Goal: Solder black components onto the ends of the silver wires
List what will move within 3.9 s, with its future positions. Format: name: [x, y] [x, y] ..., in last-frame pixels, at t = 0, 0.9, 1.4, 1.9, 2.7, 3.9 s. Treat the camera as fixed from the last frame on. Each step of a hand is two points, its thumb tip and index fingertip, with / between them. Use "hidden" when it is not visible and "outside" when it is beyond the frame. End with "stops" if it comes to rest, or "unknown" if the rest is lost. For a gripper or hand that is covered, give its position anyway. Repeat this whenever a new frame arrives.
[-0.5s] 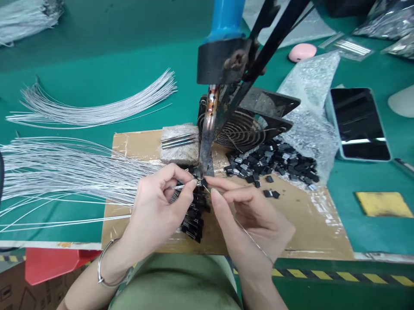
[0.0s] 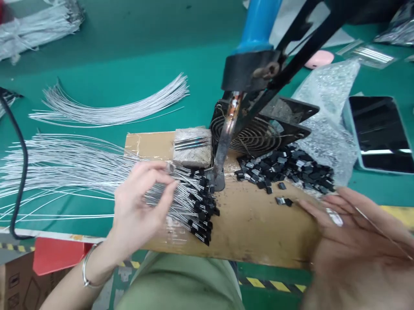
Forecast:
solder wire: [382, 232] [376, 259] [367, 254] [264, 253] [249, 252] [254, 225]
pair of silver wires: hidden [142, 93] [128, 80] [137, 206] [166, 210] [186, 203]
left hand: [171, 181]/[172, 186] [142, 98]/[141, 101] [129, 84]/[128, 95] [141, 199]/[131, 210] [176, 211]/[169, 209] [206, 201]/[203, 208]
right hand: outside/[339, 197] [351, 197]/[310, 202] [343, 197]/[307, 201] [223, 225]/[216, 227] [204, 220]/[207, 234] [219, 205]/[212, 202]

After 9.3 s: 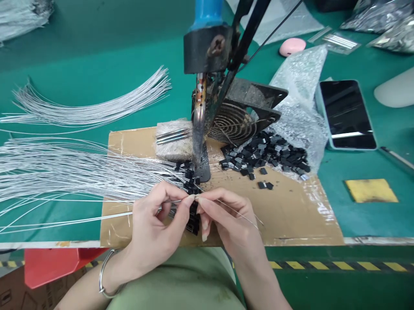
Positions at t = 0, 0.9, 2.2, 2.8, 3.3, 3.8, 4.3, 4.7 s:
solder wire: [232, 208] [232, 209] [229, 215] [280, 232] [319, 244] [330, 230] [260, 214] [244, 212]
small black component: [270, 185] [270, 185] [270, 185] [270, 185] [269, 184] [270, 184] [214, 191] [200, 191]
left hand: [186, 197]/[187, 206] [186, 199]/[187, 208] [186, 199]/[188, 206] [183, 193]/[186, 195] [187, 196]/[190, 199] [188, 193]/[189, 201] [186, 190]/[186, 197] [190, 194]/[191, 203]
right hand: [200, 199]/[197, 204] [201, 202]/[197, 204] [203, 200]/[198, 200] [263, 189]/[266, 181] [273, 188]/[272, 186] [270, 185]/[273, 179] [217, 188]/[214, 186] [204, 192]/[203, 188]

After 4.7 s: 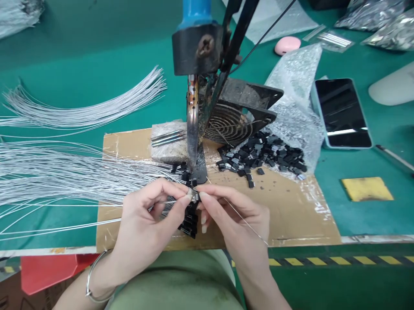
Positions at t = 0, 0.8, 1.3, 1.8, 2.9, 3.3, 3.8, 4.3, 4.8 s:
solder wire: [241, 216] [238, 220] [240, 226] [237, 220] stops
pair of silver wires: [166, 202] [167, 200] [165, 192] [165, 183] [163, 178] stops
small black component: [195, 196] [199, 196] [191, 184] [192, 176] stops
left hand: [187, 197]/[188, 207] [191, 195]/[190, 206] [189, 186]/[186, 195] [188, 177]/[184, 185] [187, 172]/[183, 180] stops
right hand: [201, 196]/[199, 192] [210, 194]/[199, 188] [221, 198]/[221, 213] [210, 194]/[214, 206] [211, 188]/[217, 204] [211, 188]/[217, 204] [209, 189]/[215, 204] stops

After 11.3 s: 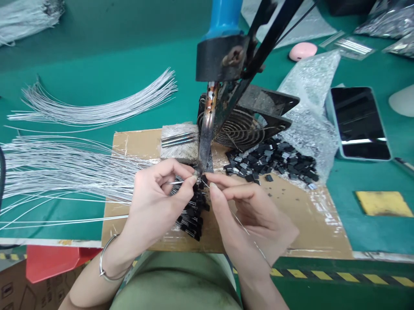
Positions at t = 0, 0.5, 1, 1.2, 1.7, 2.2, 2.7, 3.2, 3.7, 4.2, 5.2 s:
solder wire: [247, 233] [247, 233] [247, 233] [248, 233] [247, 234] [247, 233] [249, 235] [343, 226] [340, 246] [336, 243] [238, 243]
pair of silver wires: hidden hidden hidden hidden hidden hidden hidden hidden hidden [122, 93] [139, 207]
left hand: [197, 179]/[193, 186] [196, 178]/[193, 185] [196, 178]/[193, 186] [196, 178]/[194, 187] [195, 178]/[193, 186] [196, 179]/[194, 185] [191, 182]/[182, 184] [156, 182]/[155, 181] [131, 121]/[134, 119] [119, 100]/[123, 104] [134, 199]/[132, 213]
right hand: [210, 192]/[214, 201] [210, 191]/[214, 202] [209, 191]/[213, 200] [209, 191]/[213, 200] [210, 190]/[212, 201] [209, 190]/[213, 200] [212, 191]/[217, 203] [380, 213]/[307, 200] [313, 191]/[282, 197] [302, 189]/[277, 194] [191, 216]/[194, 229]

